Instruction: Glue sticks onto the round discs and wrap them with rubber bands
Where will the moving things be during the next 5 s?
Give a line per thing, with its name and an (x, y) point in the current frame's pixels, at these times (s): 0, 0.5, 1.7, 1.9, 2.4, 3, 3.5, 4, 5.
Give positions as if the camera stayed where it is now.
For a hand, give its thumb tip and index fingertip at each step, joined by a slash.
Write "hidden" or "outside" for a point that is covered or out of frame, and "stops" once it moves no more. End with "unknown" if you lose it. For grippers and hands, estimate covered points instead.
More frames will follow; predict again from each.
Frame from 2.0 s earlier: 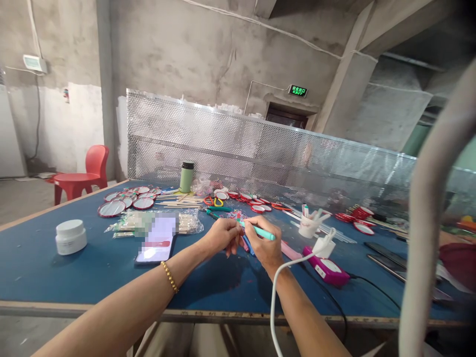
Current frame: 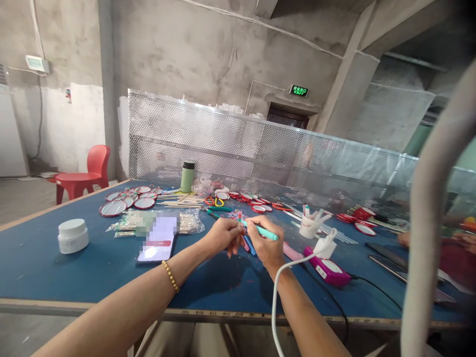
teal marker pen: (262, 232) (261, 232) (260, 231) (261, 232) (259, 231) (260, 231) (262, 230) (272, 230) (258, 258)
small wooden stick with green tip: (242, 226) (241, 226) (240, 226) (241, 226) (241, 226) (241, 226) (242, 226) (246, 234) (227, 245)
left hand: (250, 228)/(243, 238) (251, 228)/(243, 238) (251, 229)/(244, 240) (252, 229)/(244, 240) (251, 228)/(243, 241) (251, 228)/(244, 241) (251, 228)/(245, 242) (252, 242)/(250, 251) (233, 255)/(232, 264)
right hand: (249, 222)/(247, 228) (249, 222)/(246, 229) (248, 222)/(246, 229) (248, 222)/(246, 229) (248, 222)/(246, 229) (248, 222)/(246, 229) (250, 222)/(246, 227) (256, 218)/(253, 219) (245, 249)/(240, 248)

